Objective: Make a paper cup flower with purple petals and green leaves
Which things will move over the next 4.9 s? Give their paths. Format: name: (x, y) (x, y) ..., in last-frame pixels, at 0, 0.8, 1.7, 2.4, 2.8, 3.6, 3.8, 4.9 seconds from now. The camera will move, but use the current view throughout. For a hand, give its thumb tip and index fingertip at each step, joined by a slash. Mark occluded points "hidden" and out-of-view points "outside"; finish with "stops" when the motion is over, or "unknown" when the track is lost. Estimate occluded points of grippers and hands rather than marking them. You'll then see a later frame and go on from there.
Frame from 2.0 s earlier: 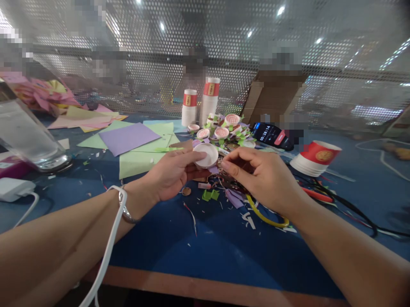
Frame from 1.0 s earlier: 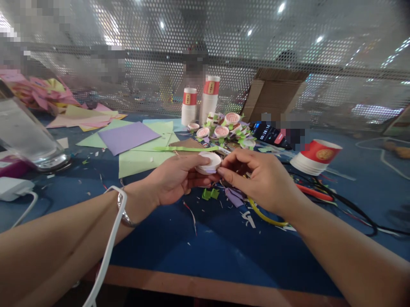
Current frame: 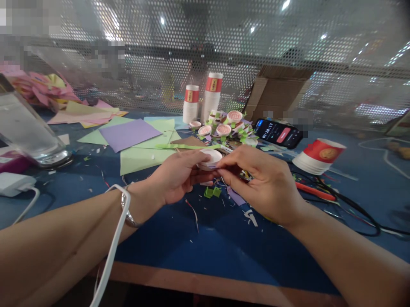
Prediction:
white paper cup base: (209, 158) (213, 159) (229, 149) (228, 150) (227, 151) (227, 155) (228, 152) (225, 155)
cup base with purple petals: (209, 166) (205, 153) (222, 148) (223, 148) (221, 148) (222, 150) stops
left hand: (210, 156)/(213, 160) (217, 160)/(218, 151) (229, 158)/(237, 131) (227, 155)/(233, 132) (225, 152)/(231, 136) (227, 156)/(231, 141) (230, 163)/(236, 139) (227, 156)/(227, 140)
right hand: (223, 168)/(217, 171) (216, 170)/(220, 154) (220, 167)/(235, 139) (224, 166)/(231, 144) (224, 169)/(230, 144) (224, 171)/(231, 149) (225, 170)/(233, 144) (225, 167)/(229, 147)

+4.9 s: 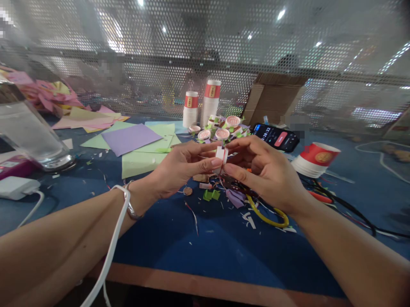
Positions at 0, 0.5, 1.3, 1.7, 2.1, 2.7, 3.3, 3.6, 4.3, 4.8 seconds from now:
white paper cup base: (223, 159) (224, 158) (220, 175) (216, 180) (216, 179) (221, 176) (207, 151) stops
cup base with purple petals: (218, 155) (217, 156) (213, 168) (216, 168) (214, 167) (216, 168) (210, 166) (212, 166) stops
left hand: (224, 160)/(225, 144) (228, 165)/(225, 141) (219, 164)/(223, 169) (214, 169)/(220, 171) (213, 170)/(221, 169) (229, 181)/(226, 180) (212, 151)/(211, 149) stops
right hand: (222, 171)/(227, 152) (227, 168)/(229, 152) (229, 158)/(232, 162) (232, 156)/(234, 162) (226, 162)/(230, 168) (228, 159)/(231, 166) (218, 165)/(224, 175) (218, 167)/(222, 177) (220, 170)/(226, 178) (215, 169)/(226, 178)

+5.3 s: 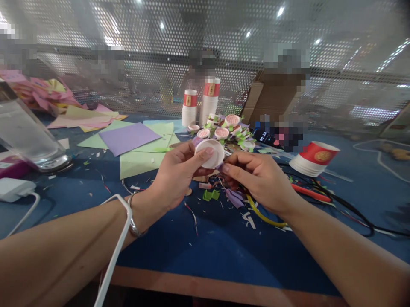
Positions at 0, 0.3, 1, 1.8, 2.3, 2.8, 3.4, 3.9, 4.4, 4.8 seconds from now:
white paper cup base: (209, 154) (209, 154) (207, 156) (210, 160) (209, 162) (213, 171) (213, 164) (226, 158) (229, 156) (231, 155)
cup base with purple petals: (212, 168) (200, 144) (196, 142) (214, 159) (211, 162) (207, 151) (209, 151) (215, 151) (214, 161) (207, 177)
left hand: (215, 149)/(212, 151) (216, 151)/(213, 151) (216, 153)/(211, 155) (211, 160)/(216, 158) (213, 160)/(215, 159) (221, 161)/(219, 165) (225, 152)/(210, 166) (226, 158)/(223, 158) (218, 171)/(219, 160) (213, 167)/(212, 156)
right hand: (216, 170)/(226, 178) (218, 167)/(223, 175) (216, 165)/(220, 175) (228, 165)/(226, 167) (227, 165)/(225, 165) (213, 181)/(211, 160) (224, 171)/(222, 178) (230, 162)/(235, 169) (235, 157)/(238, 162) (241, 152)/(244, 158)

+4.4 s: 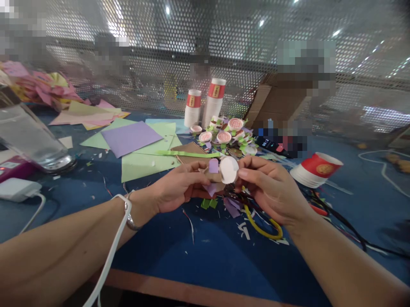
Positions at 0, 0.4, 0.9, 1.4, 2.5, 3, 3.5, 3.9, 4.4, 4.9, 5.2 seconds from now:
white paper cup base: (229, 170) (231, 169) (210, 165) (205, 166) (212, 176) (212, 178) (214, 181) stops
cup base with purple petals: (213, 177) (205, 193) stops
small metal snips: hidden hidden hidden (240, 192) (245, 185) stops
left hand: (217, 183)/(219, 170) (212, 177)/(212, 164) (215, 169)/(207, 169) (212, 168)/(208, 165) (225, 177)/(205, 179) (224, 180)/(206, 182) (224, 186)/(211, 187) (223, 188)/(211, 188) (223, 188)/(211, 189) (225, 189)/(210, 191) (232, 186)/(215, 185)
right hand: (234, 171)/(237, 176) (241, 168)/(243, 173) (231, 175)/(233, 177) (240, 200)/(239, 198) (235, 185)/(236, 191) (238, 187)/(237, 195) stops

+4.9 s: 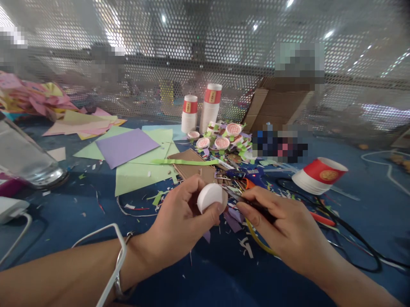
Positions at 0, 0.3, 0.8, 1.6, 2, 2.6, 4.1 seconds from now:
small metal snips: (248, 203) (247, 200) (247, 201) (247, 202) (249, 201) (245, 199) (241, 197)
left hand: (224, 205)/(208, 207) (231, 202)/(213, 200) (236, 209)/(215, 205) (237, 211)/(216, 206) (237, 210)/(217, 204) (228, 201)/(215, 192) unknown
right hand: (239, 205)/(238, 210) (238, 203)/(238, 208) (239, 203)/(241, 212) (239, 204)/(243, 213) (241, 201)/(244, 211) (236, 204)/(240, 208) (227, 200)/(235, 204)

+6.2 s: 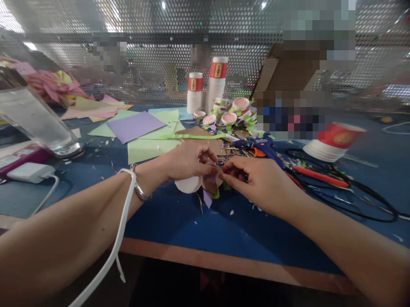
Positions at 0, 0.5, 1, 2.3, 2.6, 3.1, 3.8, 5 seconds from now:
white paper cup base: (188, 182) (190, 168) (192, 177) (194, 183) (196, 178) (207, 175) (242, 150) (235, 154)
cup base with purple petals: (211, 179) (214, 154) (216, 150) (222, 153) (224, 150) (215, 142) (222, 149) (222, 148)
left hand: (217, 171)/(217, 166) (216, 145)/(217, 147) (238, 158)/(225, 159) (242, 156)/(237, 163) (235, 146)/(231, 159) (234, 140)/(227, 148) (233, 145)/(233, 152) (230, 158)/(230, 162)
right hand: (221, 175)/(224, 179) (218, 177)/(223, 172) (232, 164)/(231, 159) (238, 161)/(239, 152) (241, 155)/(247, 144) (209, 184)/(213, 160) (233, 167)/(241, 136) (233, 168)/(235, 141)

